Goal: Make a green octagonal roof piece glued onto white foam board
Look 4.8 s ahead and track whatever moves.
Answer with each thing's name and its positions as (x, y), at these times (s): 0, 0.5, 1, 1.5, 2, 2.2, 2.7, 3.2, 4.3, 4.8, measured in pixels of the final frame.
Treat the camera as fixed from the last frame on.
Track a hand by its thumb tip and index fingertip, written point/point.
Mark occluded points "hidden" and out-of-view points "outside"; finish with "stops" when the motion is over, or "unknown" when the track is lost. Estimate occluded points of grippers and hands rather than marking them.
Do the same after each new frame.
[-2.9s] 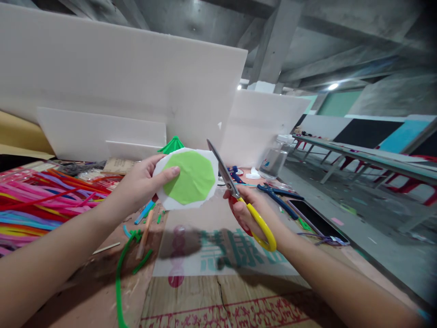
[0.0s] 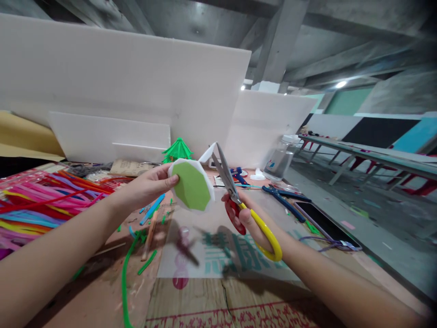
left hand: (182, 177)/(189, 173) (186, 180)/(190, 176) (184, 174)/(183, 169) (184, 168)/(181, 165) stops

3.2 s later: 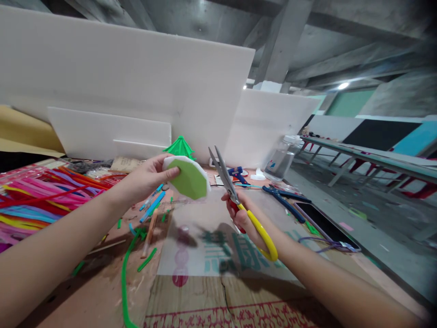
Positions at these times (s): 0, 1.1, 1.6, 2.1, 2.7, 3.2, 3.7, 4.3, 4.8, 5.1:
green paper octagon on white foam board: (188, 178) (186, 181) (185, 181) (187, 186) (188, 189) (190, 194) (212, 201) (193, 179) stops
scissors with red and yellow handles: (240, 205) (237, 210) (237, 207) (236, 211) (236, 211) (244, 202) (258, 194) (240, 206) (239, 212) (238, 211)
left hand: (181, 169)/(182, 164) (184, 168)/(183, 163) (183, 167)/(183, 162) (189, 171)/(186, 169) (189, 175)/(187, 172) (194, 181)/(192, 178) (209, 200)/(210, 195) (184, 169)/(187, 163) stops
right hand: (235, 213)/(222, 202) (229, 216)/(223, 210) (231, 214)/(221, 207) (227, 218)/(221, 210) (232, 217)/(221, 211) (230, 204)/(226, 196) (232, 200)/(239, 187) (232, 209)/(225, 206) (230, 211)/(224, 211) (227, 210)/(224, 210)

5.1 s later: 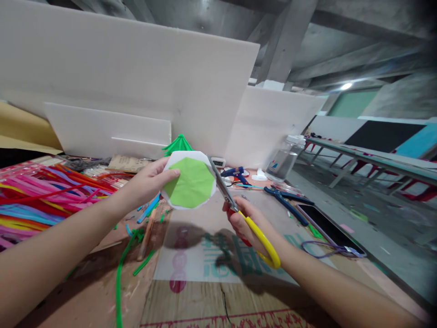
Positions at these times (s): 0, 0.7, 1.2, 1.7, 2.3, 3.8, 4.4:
green paper octagon on white foam board: (190, 180) (190, 189) (194, 194) (189, 183) (189, 185) (197, 199) (209, 187)
scissors with red and yellow handles: (240, 214) (238, 215) (238, 215) (238, 213) (239, 215) (242, 208) (252, 202)
left hand: (183, 169)/(188, 161) (186, 177)/(191, 170) (189, 181)/(194, 174) (183, 172)/(190, 163) (185, 173)/(190, 165) (193, 192)/(200, 184) (201, 191)/(200, 193)
right hand: (228, 213)/(224, 212) (234, 219)/(221, 212) (229, 217)/(223, 215) (237, 219)/(221, 211) (233, 218)/(222, 214) (230, 210)/(224, 204) (232, 206)/(234, 192)

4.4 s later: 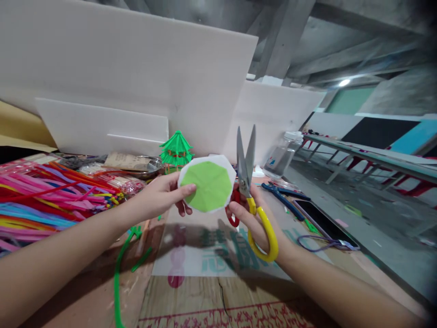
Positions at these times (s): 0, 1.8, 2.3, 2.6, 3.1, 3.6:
green paper octagon on white foam board: (207, 184) (189, 171) (170, 153) (174, 159) (172, 152) (167, 144)
scissors with red and yellow handles: (249, 199) (240, 199) (233, 223) (227, 234) stops
left hand: (199, 188)/(197, 190) (182, 170)/(181, 172) (165, 156)/(164, 156) (168, 163)/(167, 163) (164, 155)/(164, 156) (158, 148)/(160, 148)
right hand: (230, 202)/(232, 188) (232, 197)/(227, 201) (235, 231)/(224, 214) (252, 214)/(238, 213) (215, 190)/(209, 186) unknown

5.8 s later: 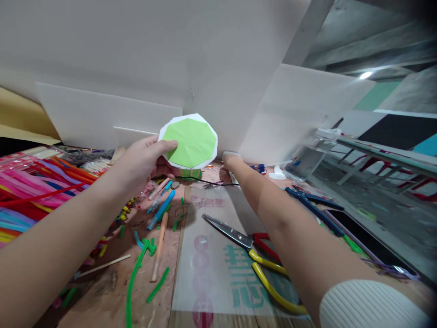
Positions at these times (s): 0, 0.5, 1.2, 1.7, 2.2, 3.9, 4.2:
green paper octagon on white foam board: (188, 141) (191, 141) (191, 139) (193, 142) (200, 156) (199, 141) (197, 142)
white foam scraps: hidden hidden (222, 189) (264, 180) (236, 180) hidden hidden
left hand: (178, 147)/(179, 148) (179, 146)/(181, 146) (179, 145)/(180, 146) (183, 148)/(184, 148) (189, 157)/(189, 160) (183, 147)/(186, 147) (182, 146)/(184, 149)

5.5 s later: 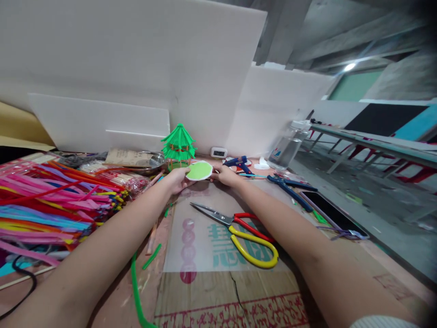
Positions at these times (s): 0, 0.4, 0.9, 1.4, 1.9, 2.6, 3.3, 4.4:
green paper octagon on white foam board: hidden hidden (216, 162) (218, 155) (199, 149) (221, 168) (206, 154) (205, 153)
scissors with red and yellow handles: (234, 227) (234, 227) (234, 227) (234, 228) (251, 204) (303, 164) (262, 195) (263, 198)
right hand: (206, 176)/(206, 172) (215, 173)/(219, 181) unknown

